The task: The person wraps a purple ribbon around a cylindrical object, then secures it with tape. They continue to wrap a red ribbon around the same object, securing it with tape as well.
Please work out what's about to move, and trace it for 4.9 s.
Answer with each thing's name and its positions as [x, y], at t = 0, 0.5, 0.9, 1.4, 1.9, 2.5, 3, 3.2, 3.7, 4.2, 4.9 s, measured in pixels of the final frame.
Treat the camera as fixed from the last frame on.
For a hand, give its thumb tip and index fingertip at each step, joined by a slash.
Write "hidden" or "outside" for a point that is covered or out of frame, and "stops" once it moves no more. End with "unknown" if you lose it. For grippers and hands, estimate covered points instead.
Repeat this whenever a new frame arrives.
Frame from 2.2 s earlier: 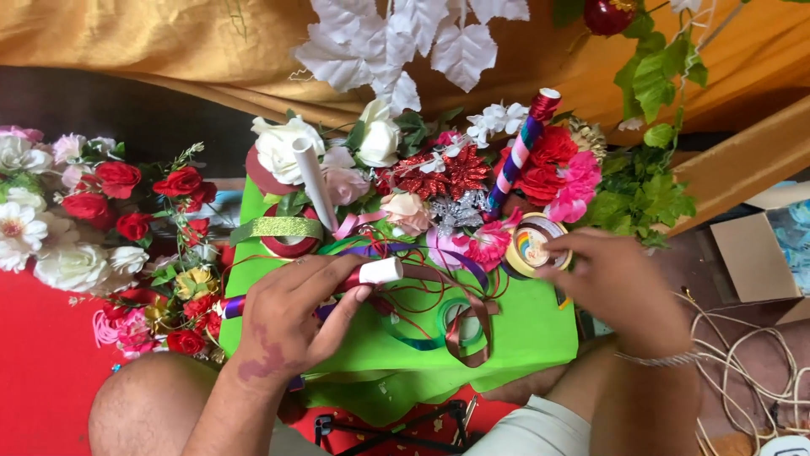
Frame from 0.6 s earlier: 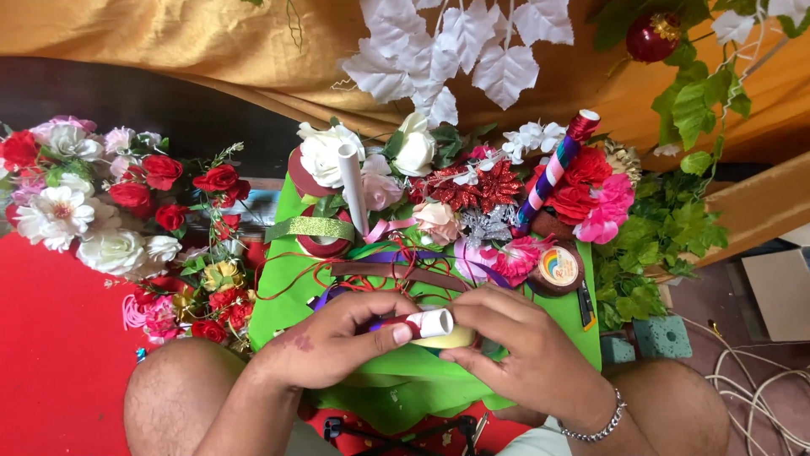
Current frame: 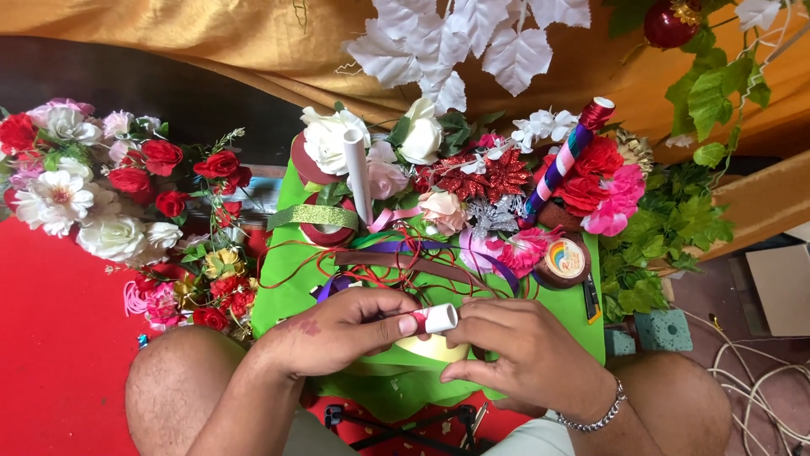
white tube wrapped in purple and red ribbon: [415, 323] [423, 319] [428, 315] [424, 310] stops
dark red satin ribbon: [419, 322] [426, 318] [428, 313] [424, 310] [425, 310] [424, 309] [426, 305] [425, 303] [426, 304] [424, 302] [427, 308]
left hand: [414, 323]/[415, 341] [422, 320]/[416, 344] [425, 317]/[414, 345] [421, 310]/[412, 338] [421, 310]/[418, 339] [422, 308]/[412, 338] [423, 305]/[416, 335] [420, 301]/[419, 330] [420, 302]/[415, 333] [417, 301]/[420, 332] [422, 308]/[420, 337]
right hand: [437, 380]/[457, 346] [448, 347]/[440, 345] [444, 372]/[439, 344] [444, 371]/[445, 339] [443, 370]/[440, 341] [441, 369]/[444, 353] [445, 364]/[445, 350] [447, 362]/[440, 345] [447, 360]/[447, 351] stops

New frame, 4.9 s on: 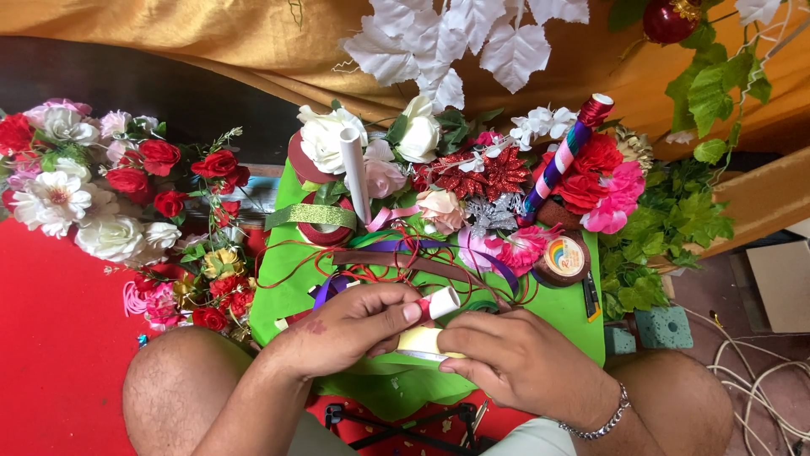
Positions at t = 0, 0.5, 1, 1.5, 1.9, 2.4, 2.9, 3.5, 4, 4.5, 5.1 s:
roll of yellow masking tape: [423, 343] [501, 292] [522, 291] [510, 293] [511, 292] [509, 291] [506, 290] [501, 288] [430, 271] [420, 280] [422, 285]
white tube wrapped in purple and red ribbon: [424, 308] [370, 289] [367, 320] [345, 304] [372, 306] [435, 302] [438, 303] [329, 302] stops
dark red satin ribbon: [424, 308] [392, 292] hidden hidden hidden [434, 301] [448, 303] [446, 312] hidden hidden hidden
left hand: [420, 308]/[417, 337] [407, 306]/[409, 277] [418, 315]/[407, 312] [412, 306]/[426, 295] [428, 307]/[431, 284] [427, 320]/[432, 275] [427, 297]/[428, 294] [453, 354]/[434, 287] [432, 304]/[450, 271] [444, 324]/[451, 299] [448, 329]/[453, 309]
right hand: [444, 364]/[445, 351] [515, 337]/[530, 296] [537, 341]/[563, 293] [526, 343]/[552, 297] [522, 345]/[551, 300] [519, 342]/[547, 300] [517, 345]/[545, 301] [506, 343]/[534, 295] [442, 328]/[454, 274] [453, 312]/[454, 302] [466, 308]/[467, 301]

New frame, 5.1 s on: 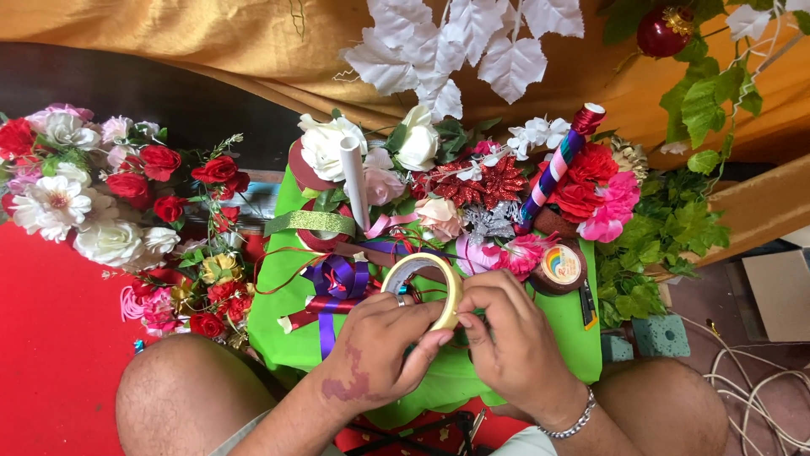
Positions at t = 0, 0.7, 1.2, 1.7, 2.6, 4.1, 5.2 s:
left hand: [446, 334]/[452, 315] [439, 332]/[445, 314] [435, 329]/[433, 323] [436, 331]/[423, 336] [432, 329]/[416, 341] [428, 321]/[418, 334] [429, 329]/[418, 329]
right hand: [465, 314]/[465, 307] [461, 313]/[462, 310] [452, 312]/[454, 303] [459, 316]/[459, 323] [450, 321]/[450, 305] [440, 332]/[443, 323] [445, 325]/[448, 326]

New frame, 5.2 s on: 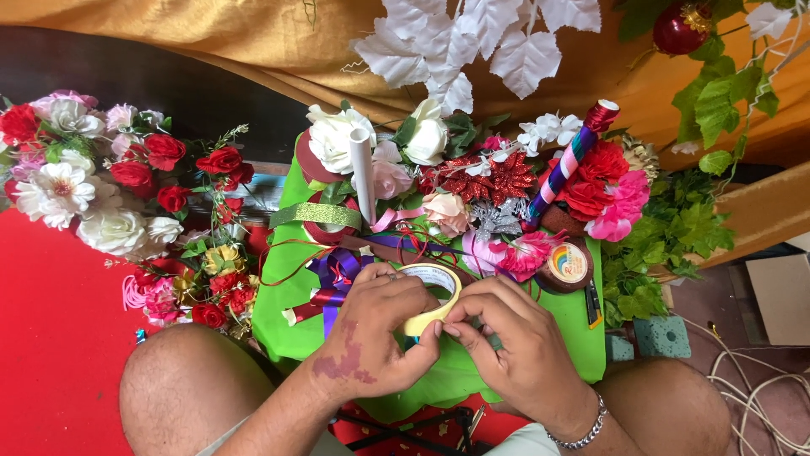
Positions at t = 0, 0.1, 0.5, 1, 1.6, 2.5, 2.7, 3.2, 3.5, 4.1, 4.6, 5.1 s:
roll of yellow masking tape: [428, 298] [429, 299] [434, 304] [432, 299] [429, 298] [596, 284] [584, 273] [575, 263] [580, 262] stops
white tube wrapped in purple and red ribbon: [328, 296] [328, 296] [328, 296] [328, 296] [328, 296] [328, 296] [328, 296] [417, 307] [424, 304] [411, 294] stops
dark red satin ribbon: hidden hidden hidden hidden hidden [454, 318] [454, 318] [446, 319] [450, 317] [453, 304] [444, 294] [499, 299]
left hand: [438, 324]/[426, 325] [441, 326]/[424, 330] [443, 323]/[433, 327] [442, 325]/[433, 324] [434, 326]/[426, 329] [423, 316]/[426, 275] [422, 309]/[426, 275] [418, 325]/[423, 302] [423, 307]/[420, 297] [430, 308]/[428, 274] [427, 299]/[435, 270] [431, 304]/[432, 267]
right hand: [453, 321]/[457, 322] [455, 322]/[458, 323] [454, 326]/[457, 318] [459, 319]/[460, 317] [465, 337]/[465, 343] [589, 320]/[606, 296] [570, 304]/[590, 283] [554, 293]/[585, 269] [547, 291]/[587, 274] [438, 327]/[491, 267] [448, 311]/[497, 271] [475, 286]/[500, 272]

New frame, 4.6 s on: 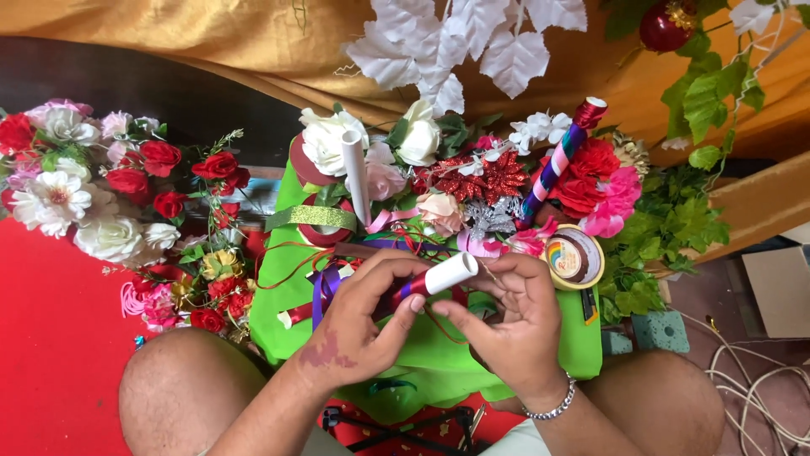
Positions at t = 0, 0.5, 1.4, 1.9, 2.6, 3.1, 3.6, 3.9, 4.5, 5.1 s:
white tube wrapped in purple and red ribbon: [410, 289] [405, 290] [404, 267] [433, 290] [439, 300] [431, 310] [427, 324] [434, 302] [421, 279] [420, 276]
dark red satin ribbon: [437, 291] [492, 296] [441, 290] [460, 301] [456, 293] [444, 282] [461, 294] [476, 276] [479, 339] [503, 309]
left hand: [420, 296]/[428, 269] [424, 302]/[425, 265] [414, 276]/[411, 258] [439, 300]/[439, 289] [456, 325]/[434, 314] [440, 312]/[422, 323] [427, 337]/[445, 330] [430, 313]/[425, 303] [418, 292]/[430, 277] [403, 276]/[423, 304]
right hand: [442, 309]/[490, 268] [468, 284]/[492, 269] [461, 316]/[488, 307] [474, 304]/[504, 290] [463, 291]/[476, 261] [506, 290]/[531, 225] [456, 310]/[475, 252] [466, 286]/[505, 249] [466, 326]/[489, 312] [500, 309]/[530, 292]

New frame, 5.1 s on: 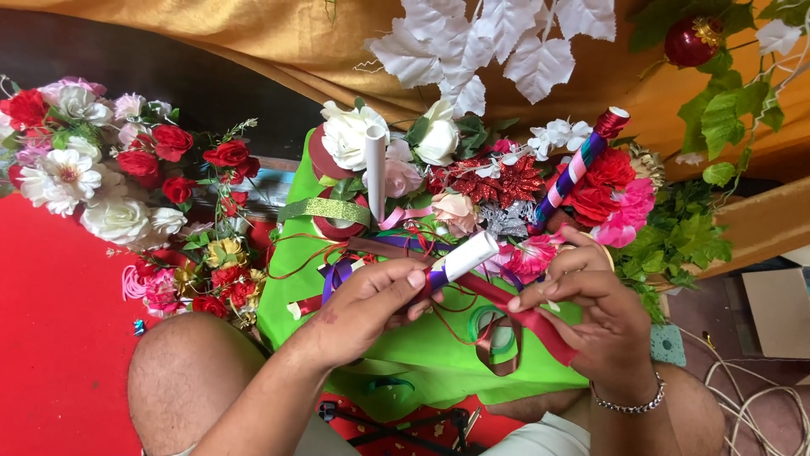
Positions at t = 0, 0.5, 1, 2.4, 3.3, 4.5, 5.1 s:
white tube wrapped in purple and red ribbon: [437, 275] [455, 291] [468, 316] [471, 320] [452, 307] [452, 269] [470, 270]
dark red satin ribbon: [521, 312] [510, 343] [507, 317] [493, 278] [475, 304] [480, 277] [523, 266]
left hand: [422, 273]/[439, 303] [446, 297]/[465, 281] [461, 324]/[468, 306] [468, 337]/[478, 302] [464, 323]/[471, 290] [450, 291]/[449, 257] [450, 301]/[459, 262]
right hand: [518, 311]/[551, 296] [509, 335]/[531, 326] [483, 311]/[497, 283] [482, 293]/[507, 255] [486, 290]/[521, 252] [498, 292]/[534, 280] [493, 279]/[528, 253]

